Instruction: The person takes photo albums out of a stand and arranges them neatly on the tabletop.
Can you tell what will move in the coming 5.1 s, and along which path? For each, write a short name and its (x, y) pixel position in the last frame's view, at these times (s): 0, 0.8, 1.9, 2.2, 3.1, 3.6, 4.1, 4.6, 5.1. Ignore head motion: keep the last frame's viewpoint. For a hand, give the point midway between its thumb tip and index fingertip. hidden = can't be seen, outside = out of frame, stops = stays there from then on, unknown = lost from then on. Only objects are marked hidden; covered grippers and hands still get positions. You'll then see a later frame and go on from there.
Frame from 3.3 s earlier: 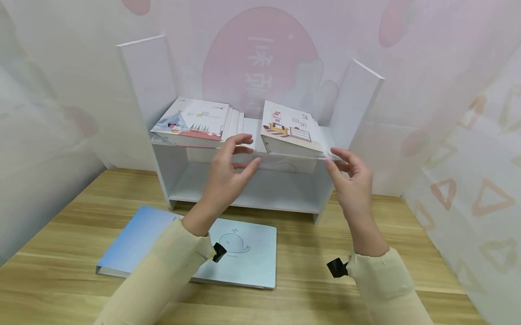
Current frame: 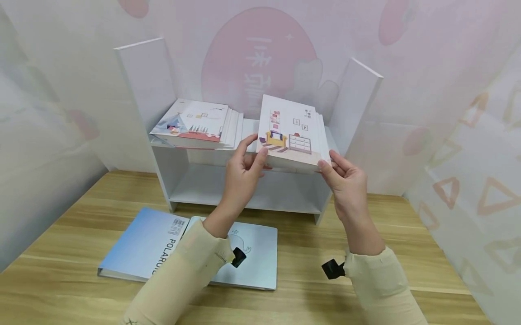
photo album with yellow armchair and dresser cover: (291, 133) (291, 130) (292, 143) (295, 145) (300, 161) (304, 169) (305, 177) (305, 189) (306, 199)
left hand: (256, 142) (254, 151) (252, 162) (254, 166) (259, 182) (262, 191) (263, 202) (263, 212) (266, 220)
right hand: (318, 157) (316, 159) (317, 166) (320, 166) (326, 177) (331, 182) (332, 190) (333, 200) (334, 208)

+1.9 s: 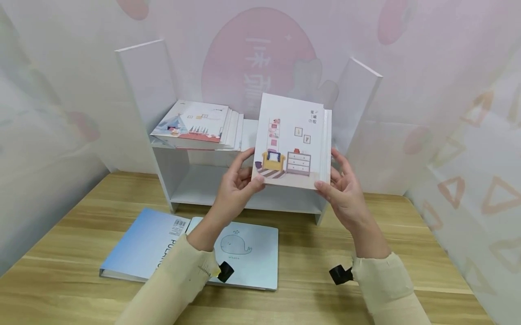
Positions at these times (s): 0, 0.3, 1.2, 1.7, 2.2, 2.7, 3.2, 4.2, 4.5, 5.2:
photo album with yellow armchair and dresser cover: (292, 143) (295, 145) (300, 161) (304, 169) (305, 177) (305, 189) (307, 199) (310, 216) (312, 222) (316, 235)
left hand: (252, 163) (254, 166) (259, 183) (263, 191) (263, 202) (264, 212) (267, 220) (273, 236) (275, 243) (279, 256)
right hand: (317, 166) (320, 166) (326, 177) (331, 182) (332, 190) (333, 200) (335, 208) (337, 223) (337, 228) (338, 238)

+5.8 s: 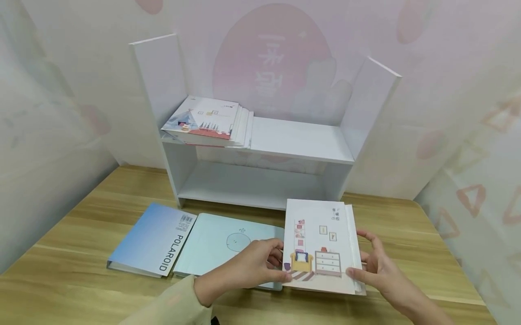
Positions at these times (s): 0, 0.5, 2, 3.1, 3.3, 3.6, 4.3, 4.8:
photo album with yellow armchair and dresser cover: (322, 246) (321, 251) (317, 256) (317, 260) stops
left hand: (285, 268) (283, 273) (279, 276) (280, 278) (280, 277) (281, 278) (281, 278) (280, 271)
right hand: (345, 248) (343, 252) (336, 257) (334, 261) (335, 263) (337, 264) (345, 263) (350, 257)

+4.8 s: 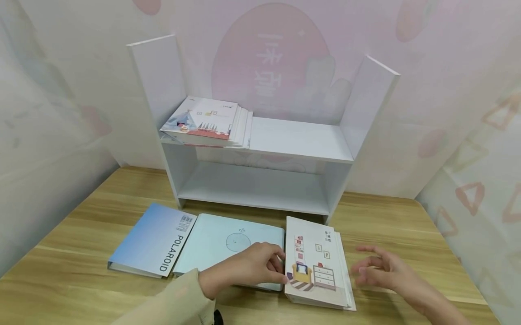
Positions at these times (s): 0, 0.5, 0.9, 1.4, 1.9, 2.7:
left hand: (280, 272) (260, 252) (235, 232) (205, 200) (179, 169) unknown
right hand: (351, 257) (346, 243) (338, 229) (321, 209) (303, 189) unknown

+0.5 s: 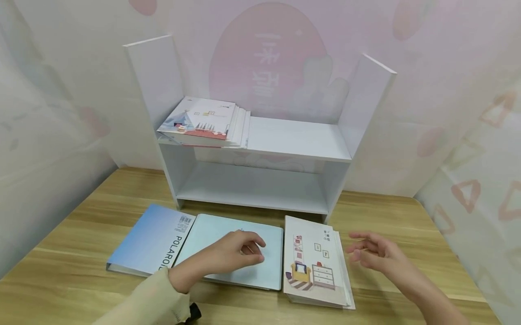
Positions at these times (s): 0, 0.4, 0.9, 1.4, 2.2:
left hand: (258, 252) (234, 232) (203, 201) (177, 169) unknown
right hand: (344, 242) (336, 228) (320, 208) (302, 189) unknown

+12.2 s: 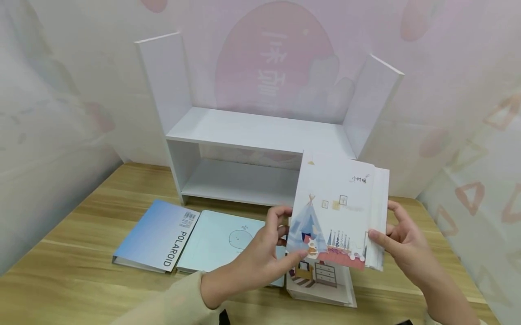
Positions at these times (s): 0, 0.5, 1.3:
photo album with blue teepee cover: (338, 210) (350, 225) (367, 239)
left hand: (295, 229) (308, 242) (323, 253)
right hand: (363, 217) (375, 230) (389, 241)

